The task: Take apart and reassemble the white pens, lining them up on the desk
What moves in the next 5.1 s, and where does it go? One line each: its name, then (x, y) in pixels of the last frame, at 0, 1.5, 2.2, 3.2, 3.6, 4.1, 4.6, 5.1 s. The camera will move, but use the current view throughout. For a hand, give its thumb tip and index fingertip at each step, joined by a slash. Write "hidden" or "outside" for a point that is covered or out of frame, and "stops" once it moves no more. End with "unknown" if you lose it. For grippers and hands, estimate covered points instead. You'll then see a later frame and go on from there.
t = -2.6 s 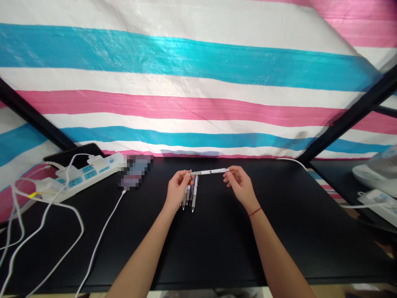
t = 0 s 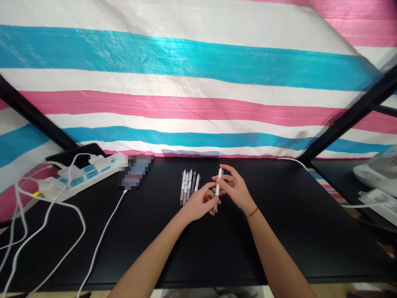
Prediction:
white pen with grey grip: (218, 188) (219, 189) (218, 190) (196, 173) (216, 173) (221, 171) stops
white pen with grey grip: (197, 186) (197, 186) (197, 186) (197, 186) (197, 186) (197, 186) (197, 186) (210, 186)
left hand: (219, 199)/(220, 184) (220, 202)/(221, 187) (220, 203)/(224, 187) (204, 182)/(200, 172) (204, 181)/(201, 173) (203, 182)/(202, 173) (199, 189)/(195, 187) (209, 190)/(208, 188)
right hand: (219, 181)/(220, 168) (218, 182)/(219, 169) (218, 183)/(218, 171) (208, 193)/(206, 188) (221, 185)/(223, 191) (222, 180)/(225, 186) (223, 180)/(225, 186) (216, 180)/(217, 185)

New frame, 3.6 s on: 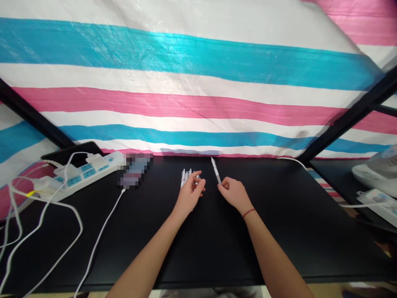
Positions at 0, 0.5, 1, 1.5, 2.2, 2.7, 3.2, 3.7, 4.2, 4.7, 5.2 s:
white pen with grey grip: (196, 188) (196, 188) (196, 188) (210, 186) (212, 182) (214, 182) (212, 175) stops
left hand: (204, 181)/(201, 173) (203, 182)/(202, 173) (199, 189)/(194, 187) (209, 190)/(208, 188) (202, 185)/(203, 192) (203, 186)/(203, 195) (196, 177)/(198, 174) stops
right hand: (220, 185)/(223, 191) (222, 180)/(225, 186) (223, 180)/(225, 186) (216, 180)/(217, 185) (223, 180)/(221, 179) (224, 181)/(221, 178) (227, 174)/(223, 172) (231, 170)/(228, 171) (232, 169)/(231, 178) (231, 170)/(230, 173) (232, 169)/(231, 177)

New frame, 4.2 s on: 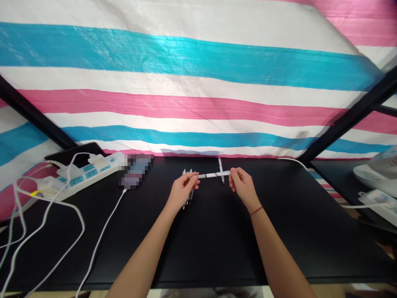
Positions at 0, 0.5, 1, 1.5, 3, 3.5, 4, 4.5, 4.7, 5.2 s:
left hand: (197, 177)/(198, 174) (197, 177)/(199, 174) (196, 177)/(198, 174) (196, 177)/(198, 174) (195, 176)/(196, 173) (195, 175)/(196, 173) (195, 175)/(196, 173) (190, 173)/(192, 172) stops
right hand: (232, 169)/(231, 179) (231, 170)/(230, 173) (232, 169)/(231, 177) (232, 169)/(231, 179) (231, 172)/(229, 177) (230, 172)/(229, 171) (235, 170)/(235, 169) (242, 168)/(243, 169) stops

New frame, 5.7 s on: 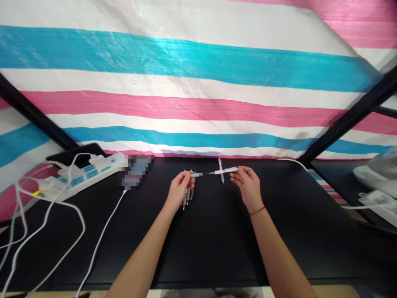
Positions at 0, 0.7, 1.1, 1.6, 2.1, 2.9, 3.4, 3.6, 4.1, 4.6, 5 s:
right hand: (239, 168)/(240, 168) (231, 171)/(232, 170) (231, 171)/(231, 169) (229, 171)/(227, 174) (224, 174)/(223, 177) (223, 175)/(222, 182) (223, 176)/(223, 172) (222, 176)/(222, 178) (222, 175)/(221, 181) (222, 175)/(223, 179) (223, 176)/(223, 182)

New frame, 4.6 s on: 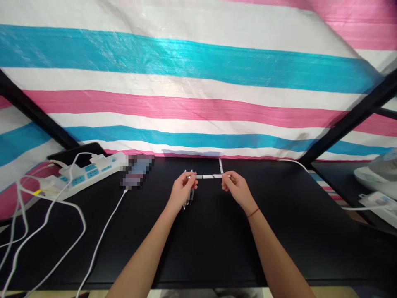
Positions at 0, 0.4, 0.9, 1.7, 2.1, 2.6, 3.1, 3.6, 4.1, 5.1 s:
white pen with grey grip: (210, 176) (210, 177) (210, 176) (212, 178) (213, 182) (216, 182) (217, 185) (217, 185) (217, 187) (219, 183)
left hand: (197, 176)/(197, 175) (197, 176)/(197, 175) (197, 177)/(198, 175) (198, 179)/(199, 178) (205, 186)/(209, 188) (212, 190)/(213, 189) (218, 196)/(216, 192) (217, 193)/(216, 191) (219, 195)/(216, 192) (214, 190)/(217, 199)
right hand: (223, 176)/(223, 179) (223, 176)/(223, 182) (224, 176)/(223, 175) (227, 174)/(226, 182) (225, 177)/(223, 176) (226, 174)/(231, 167) (218, 181)/(222, 168) (218, 180)/(223, 168) (219, 181)/(222, 171) (228, 174)/(230, 162)

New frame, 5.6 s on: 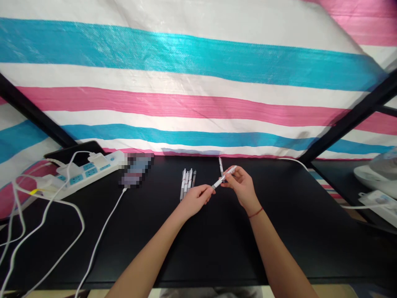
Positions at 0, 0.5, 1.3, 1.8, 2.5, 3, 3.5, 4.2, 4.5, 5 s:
white pen with grey grip: (221, 180) (219, 182) (219, 182) (218, 183) (219, 178) (211, 177) (212, 176) (210, 173) stops
left hand: (213, 189)/(215, 195) (216, 191)/(219, 187) (217, 192)/(219, 190) (219, 191)/(219, 191) (211, 185)/(210, 180) (201, 176)/(200, 175) (198, 176)/(200, 172) (193, 172)/(193, 171) stops
right hand: (227, 175)/(228, 172) (227, 175)/(229, 165) (227, 176)/(232, 161) (226, 174)/(227, 162) (228, 172)/(227, 174) (228, 174)/(227, 183) (230, 171)/(230, 183) (228, 173)/(226, 171) (227, 175)/(228, 166) (228, 174)/(226, 173)

